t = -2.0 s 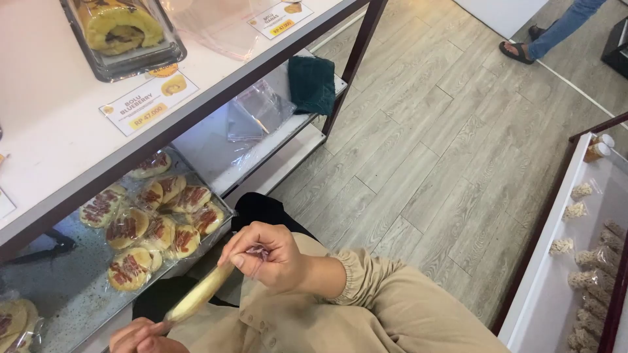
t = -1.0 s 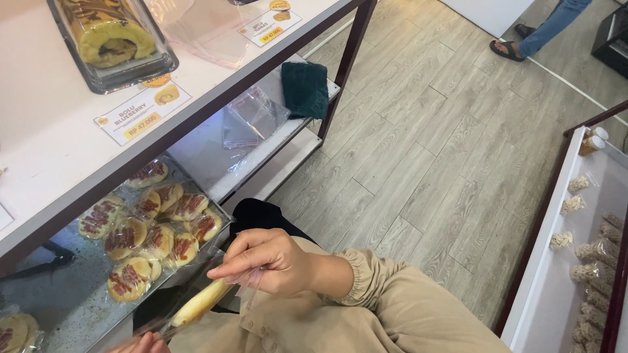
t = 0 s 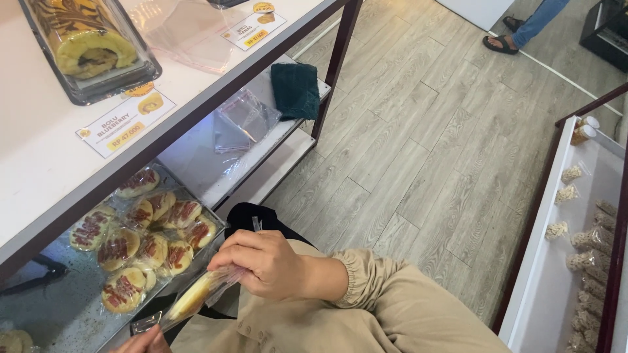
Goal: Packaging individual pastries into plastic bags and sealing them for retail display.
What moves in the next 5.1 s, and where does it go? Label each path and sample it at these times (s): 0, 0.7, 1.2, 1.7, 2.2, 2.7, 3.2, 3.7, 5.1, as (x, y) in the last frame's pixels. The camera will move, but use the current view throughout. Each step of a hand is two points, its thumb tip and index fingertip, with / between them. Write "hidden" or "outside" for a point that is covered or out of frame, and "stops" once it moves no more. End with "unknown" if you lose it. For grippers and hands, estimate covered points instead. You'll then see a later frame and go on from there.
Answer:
bagged pastry with red topping: (193, 296) (215, 302) (217, 302) (128, 316) outside outside stops
bagged pastry with red topping: (124, 289) (124, 289) (124, 289) (124, 289) (124, 289) (124, 289) (125, 280) (177, 289) (220, 300)
bunch of thin plastic strips: (245, 260) (249, 258) (239, 240) (250, 216) (258, 226) (255, 230) (249, 230) (236, 255) (253, 232)
left hand: (156, 327)/(155, 323) outside/(180, 347) (168, 339)/outside outside outside (151, 289)/(126, 285) (133, 274)/(132, 278) (130, 295)/(130, 300) (207, 284)/(205, 266)
right hand: (226, 257)/(212, 265) (228, 264)/(224, 262) (217, 254)/(223, 250) (247, 217)/(243, 231) (255, 230)/(253, 242) (252, 231)/(253, 245) (245, 235)/(249, 249) (229, 273)/(215, 252) (214, 285)/(212, 274)

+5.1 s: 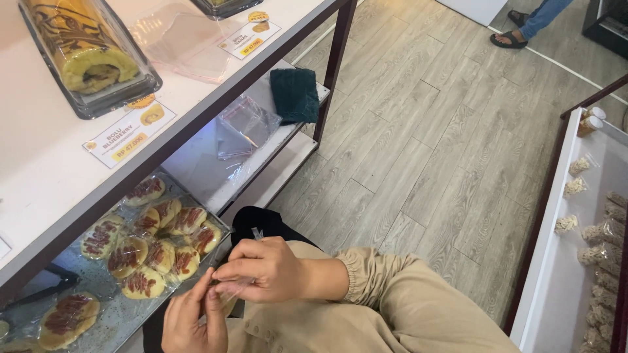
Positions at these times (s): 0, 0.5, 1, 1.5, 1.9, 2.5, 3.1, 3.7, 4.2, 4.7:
bagged pastry with red topping: (226, 302) (236, 286) (219, 286) (230, 285) (220, 300) (230, 272) (241, 283) (193, 299) (211, 320) (213, 312)
bunch of thin plastic strips: (255, 235) (253, 254) (250, 272) (248, 272) (266, 176) hidden hidden hidden (249, 289) (254, 280)
left hand: (212, 287)/(210, 270) (228, 285)/(231, 265) (216, 286)/(214, 277) (226, 288)/(228, 281) (208, 307)/(212, 301) (271, 278)/(260, 259) (202, 276)/(212, 272) (149, 313)/(148, 317) (171, 330)/(164, 335) (180, 324)/(199, 306)
right hand: (219, 287)/(217, 277) (231, 253)/(233, 258) (230, 268)/(225, 266) (234, 267)/(233, 271) (271, 187)/(271, 185) (243, 252)/(228, 264) (262, 229)/(223, 275) (234, 287)/(228, 284) (230, 313)/(209, 298) (234, 291)/(217, 276)

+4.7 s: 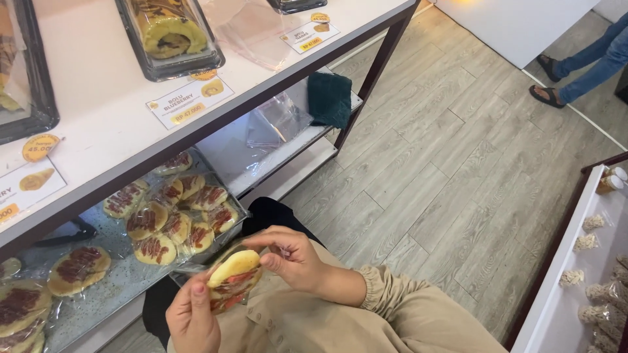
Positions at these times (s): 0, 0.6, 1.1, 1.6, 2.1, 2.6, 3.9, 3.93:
bagged pastry with red topping: (234, 277) (234, 272) (244, 259) (243, 253) (238, 250) (235, 252) (58, 272) (49, 283)
bunch of thin plastic strips: (281, 252) (299, 244) (304, 224) (314, 216) (315, 218) (313, 223) (266, 225) (266, 226)
left hand: (201, 282)/(218, 270) (205, 277)/(207, 274) (212, 260)/(225, 254) (218, 263)/(211, 255) (208, 268)/(197, 263) (213, 273)/(208, 261) (54, 286)/outside (75, 277)/(27, 289)
right hand: (262, 258)/(246, 242) (273, 245)/(259, 242) (285, 221)/(281, 222) (290, 214)/(286, 213) (290, 211)/(293, 209) (286, 219)/(275, 222) (258, 233)/(262, 243) (258, 233)/(262, 244)

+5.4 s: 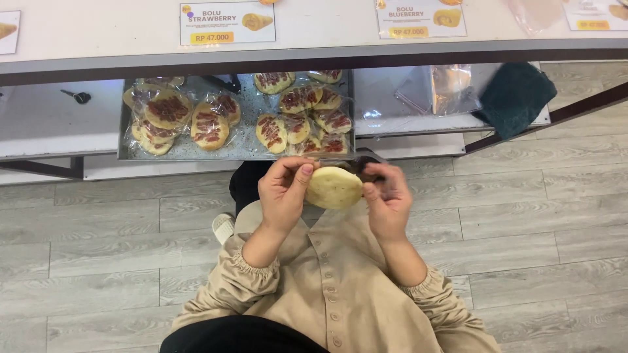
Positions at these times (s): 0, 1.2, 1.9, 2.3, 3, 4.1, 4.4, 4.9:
bagged pastry with red topping: (334, 187) (352, 202) (352, 190) (354, 172) (356, 196) (345, 189) (345, 191) (341, 192)
bunch of thin plastic strips: (383, 188) (366, 204) (445, 136) (367, 171) hidden (416, 191) (423, 194) (424, 197)
left hand: (311, 163)/(313, 162) (348, 190)/(353, 183) (338, 181)/(339, 177) (360, 180)/(360, 177) (340, 164)/(347, 168) (311, 171)/(318, 168) (306, 176)/(314, 174) (302, 184)/(302, 183)
right hand: (366, 182)/(370, 169) (358, 185)/(361, 182) (435, 140)/(437, 144) (371, 175)/(349, 165) (391, 182)/(345, 187) (394, 172)/(392, 169) (406, 172)/(401, 172) (401, 180)/(405, 182)

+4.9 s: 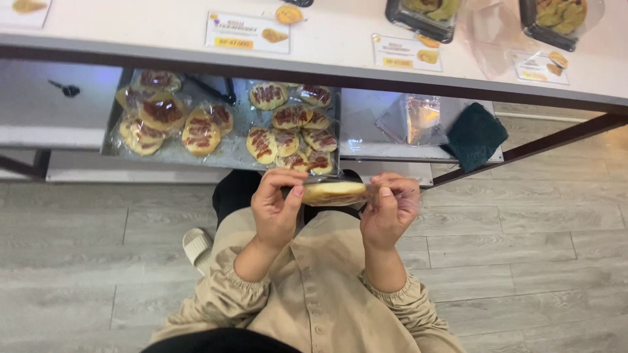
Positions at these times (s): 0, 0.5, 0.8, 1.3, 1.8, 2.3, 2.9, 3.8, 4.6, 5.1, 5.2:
bagged pastry with red topping: (334, 193) (339, 198) (341, 209) (332, 196) (280, 173) (193, 126) stops
bagged pastry with red topping: (261, 144) (261, 144) (261, 144) (261, 144) (261, 144) (261, 144) (264, 149) (314, 197) (327, 210) (316, 197) (323, 184)
bunch of thin plastic strips: (406, 202) (410, 224) (404, 220) (376, 199) (351, 199) (362, 196) (358, 194) (381, 214) (364, 192) (409, 188) (363, 184)
left hand: (301, 181)/(300, 181) (292, 192)/(294, 193) (302, 195)/(300, 186) (307, 182)/(308, 181) (266, 168)/(267, 164) (275, 175)/(271, 161) (261, 149)/(262, 149) (309, 182)/(311, 180) (323, 198)/(329, 191) (309, 186)/(311, 185) (319, 188)/(321, 187)
right hand: (387, 185)/(391, 189) (413, 211)/(383, 197) (382, 205)/(388, 194) (369, 191)/(364, 187) (342, 201)/(332, 207) (357, 192)/(348, 199) (348, 193)/(338, 201) (356, 199)/(364, 197) (372, 177)/(371, 180) (403, 180)/(404, 185) (359, 184)/(344, 179)

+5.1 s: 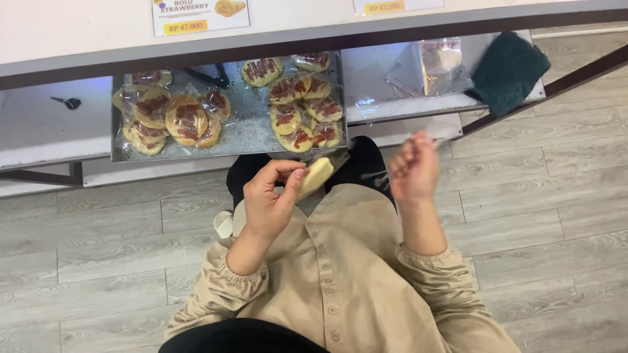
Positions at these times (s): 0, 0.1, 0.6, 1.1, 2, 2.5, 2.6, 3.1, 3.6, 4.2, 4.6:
bagged pastry with red topping: (314, 177) (321, 161) (337, 202) (331, 209) (326, 190) (330, 190) (332, 188) (324, 177) (313, 169) (226, 128) (226, 128)
bunch of thin plastic strips: (424, 147) (371, 150) hidden hidden (404, 187) (415, 206) (408, 208) (385, 192) (358, 175) (377, 164) (375, 160)
left hand: (302, 168)/(305, 167) (314, 168)/(316, 167) (329, 167)/(330, 156) (334, 170)/(330, 174) (285, 184)/(291, 183) (288, 196)/(290, 201) (291, 195)/(300, 196) (292, 179)/(290, 170) (283, 171)/(284, 170) (216, 124)/(205, 114) (280, 149)/(281, 132)
right hand: (415, 139)/(417, 145) (366, 151)/(350, 148) (343, 169)/(318, 169) (343, 163)/(302, 180) (372, 174)/(369, 175) (376, 184)/(378, 195) (372, 187)/(366, 191) (360, 174)/(364, 167) (349, 163)/(352, 167) (373, 159)/(370, 180) (376, 154)/(370, 172)

